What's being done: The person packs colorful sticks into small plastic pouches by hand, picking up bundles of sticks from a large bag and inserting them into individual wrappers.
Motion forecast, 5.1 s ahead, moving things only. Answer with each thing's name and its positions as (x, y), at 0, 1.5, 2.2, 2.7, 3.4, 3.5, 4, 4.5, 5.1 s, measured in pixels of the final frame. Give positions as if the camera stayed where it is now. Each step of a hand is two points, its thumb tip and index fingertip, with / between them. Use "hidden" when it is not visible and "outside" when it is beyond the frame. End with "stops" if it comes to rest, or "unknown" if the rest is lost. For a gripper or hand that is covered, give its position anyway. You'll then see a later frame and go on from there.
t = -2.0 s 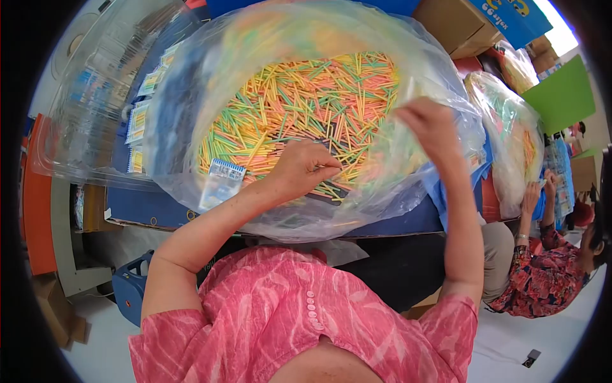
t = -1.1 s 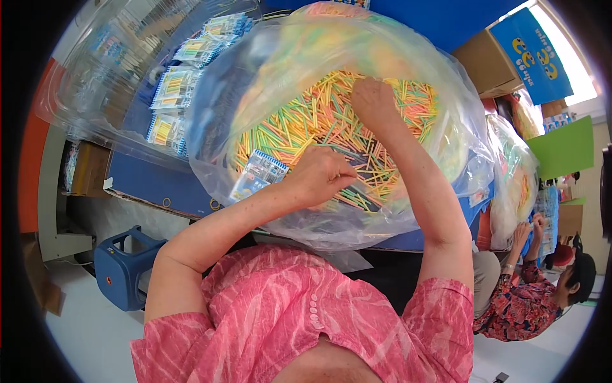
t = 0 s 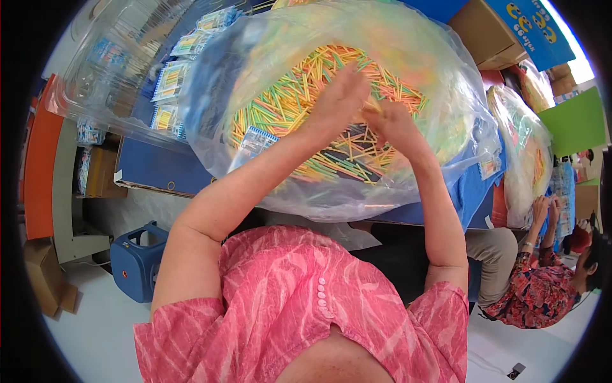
clear pouch with blue striped edges: (252, 148) (252, 148) (252, 148) (252, 148) (252, 148) (252, 148) (260, 153) (261, 146) (352, 148)
bundle of yellow and orange sticks: (369, 107) hidden (358, 136) (365, 130) hidden hidden hidden hidden (388, 156)
left hand: (365, 80)/(358, 67) (363, 102)/(362, 110) (357, 103)/(368, 115) (363, 102)/(375, 114) (392, 162)/(387, 144) (374, 161)/(368, 142) (253, 153)/(236, 148) (247, 132)/(246, 125) (347, 147)/(346, 147)
right hand: (363, 113)/(368, 117) (379, 153)/(376, 131) (369, 129)/(373, 129) (374, 129)/(381, 104) (352, 127)/(360, 126) (349, 124)/(355, 134) (359, 126)/(367, 135) (363, 123)/(373, 133) (383, 116)/(398, 138)

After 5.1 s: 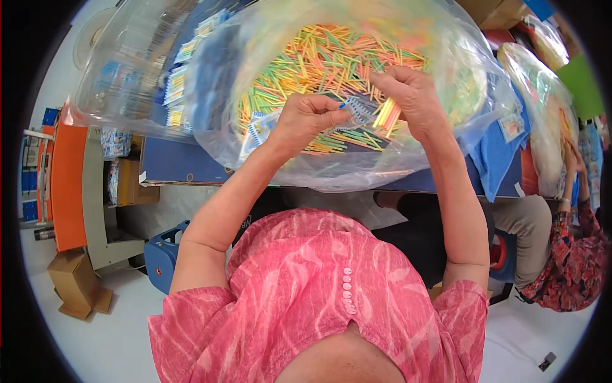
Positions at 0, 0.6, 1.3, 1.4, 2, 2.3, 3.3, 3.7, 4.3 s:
clear pouch with blue striped edges: (352, 115) (369, 126) (516, 135) (509, 137) stops
clear pouch with blue striped edges: (260, 132) (260, 132) (260, 132) (260, 132) (260, 132) (260, 132) (283, 122) (282, 120) (345, 111)
bundle of yellow and green sticks: hidden hidden hidden hidden hidden hidden (422, 27) (385, 74) (385, 96)
left hand: (345, 114)/(346, 115) (367, 119)/(370, 119) (399, 115)/(400, 110) (399, 112)/(400, 107) outside (413, 4)/outside (279, 126)/(273, 109) (278, 118)/(275, 110) (342, 109)/(344, 107)
right hand: (373, 75)/(394, 94) (373, 77)/(390, 91) (532, 135)/(530, 129) (530, 135)/(529, 133) (454, 15)/(455, 2) (448, 47)/(455, 49) (416, 26)/(416, 21) (389, 65)/(388, 65) (392, 84)/(385, 83)

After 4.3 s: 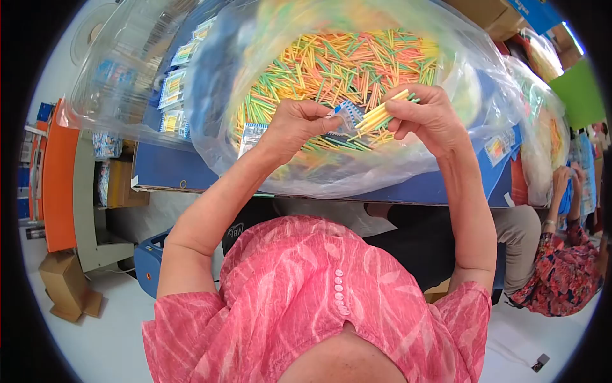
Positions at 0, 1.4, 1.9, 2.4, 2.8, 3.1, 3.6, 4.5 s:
clear pouch with blue striped edges: (342, 124) (415, 123) (501, 148) hidden hidden hidden (492, 152) (492, 152)
clear pouch with blue striped edges: (252, 140) (252, 140) (252, 140) (252, 140) (252, 140) (257, 152) (258, 152) (338, 143)
bundle of yellow and green sticks: (382, 112) (414, 127) hidden hidden hidden hidden hidden hidden
bundle of yellow sticks: hidden hidden hidden hidden hidden (401, 56) (375, 115) (393, 124)
left hand: (339, 122)/(340, 120) (400, 112)/(410, 114) (382, 96)/(387, 93) (285, 100)/(278, 96) (258, 141)/(233, 121) (260, 151)/(235, 129) (254, 143)/(243, 143) (339, 139)/(341, 133)
right hand: (390, 101)/(382, 98) (440, 125)/(443, 98) (522, 140)/(525, 136) (430, 46)/(430, 47) (434, 43)/(434, 35) (396, 62)/(393, 60) (371, 113)/(370, 111) (394, 119)/(390, 117)

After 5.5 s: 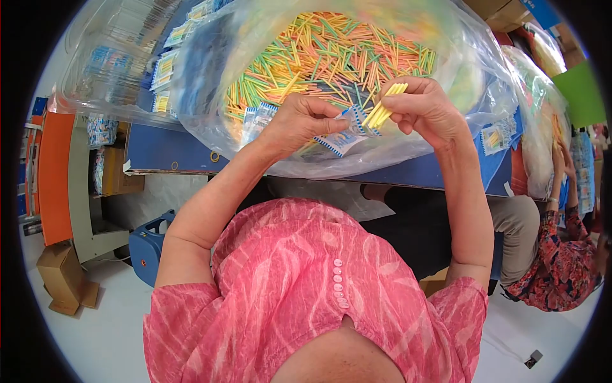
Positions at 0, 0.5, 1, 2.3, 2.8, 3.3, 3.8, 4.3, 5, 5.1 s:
clear pouch with blue striped edges: (344, 132) (350, 126) (314, 85) (360, 107) (360, 108) (367, 111) hidden hidden (497, 134) (497, 134)
bundle of yellow sticks: (384, 105) (369, 98) (311, 90) hidden hidden hidden hidden hidden hidden hidden
small bundle of orange sticks: hidden hidden hidden (385, 69) (374, 76) hidden hidden hidden hidden hidden
left hand: (345, 127)/(348, 121) (350, 118)/(353, 117) (299, 78)/(309, 79) (346, 100)/(353, 102) (346, 101)/(353, 102) (357, 102)/(364, 105) unknown
right hand: (385, 98)/(381, 97) (372, 107)/(366, 95) (376, 85)/(392, 87) (378, 81)/(377, 78) (367, 90)/(367, 79) (373, 89)/(370, 70) (522, 147)/(522, 142) (515, 139)/(520, 133) (531, 219)/(541, 201) (567, 309)/(574, 299)

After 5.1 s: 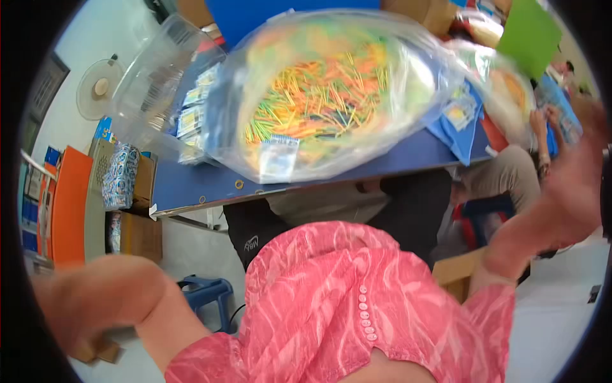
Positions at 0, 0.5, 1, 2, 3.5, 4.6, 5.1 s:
clear pouch with blue striped edges: (278, 159) (278, 159) (278, 159) (278, 159) (284, 158) (283, 148) (283, 146)
right hand: (543, 124)/(538, 113) (550, 112)/(545, 101) (567, 119)/(561, 103) (404, 155)/(406, 153) (311, 116)/(319, 115) (291, 128)/(290, 122) (284, 121)/(290, 121)

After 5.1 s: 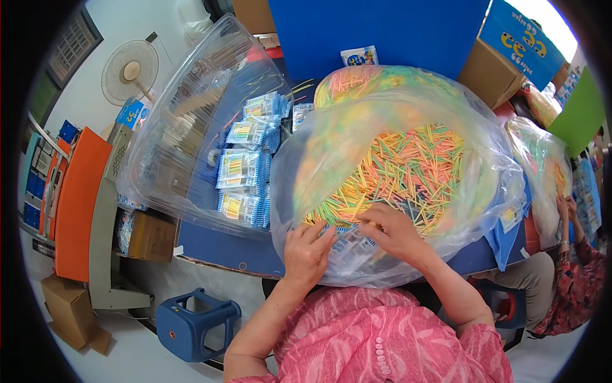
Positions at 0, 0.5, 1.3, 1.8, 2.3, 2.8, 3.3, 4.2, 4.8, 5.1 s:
clear pouch with blue striped edges: (352, 248) (354, 245) (352, 243) (402, 252) (404, 255) (406, 251) (381, 232) (399, 238) stops
bundle of orange and pink sticks: hidden hidden (400, 198) (405, 216) (407, 220) (411, 218) (428, 217) stops
left hand: (332, 235)/(334, 228) (335, 251)/(331, 251) (345, 240)/(347, 240) (402, 245)/(402, 243) (404, 245)/(403, 242) (402, 243)/(402, 239) (377, 225)/(383, 225) (398, 241)/(401, 237) (396, 240)/(398, 235) (395, 239)/(397, 234)
right hand: (362, 226)/(367, 225) (354, 213)/(357, 211) (395, 203)/(400, 203) (404, 214)/(395, 215) (426, 187)/(389, 207) (423, 180)/(408, 206) (440, 173)/(431, 201) (445, 183)/(427, 207) stops

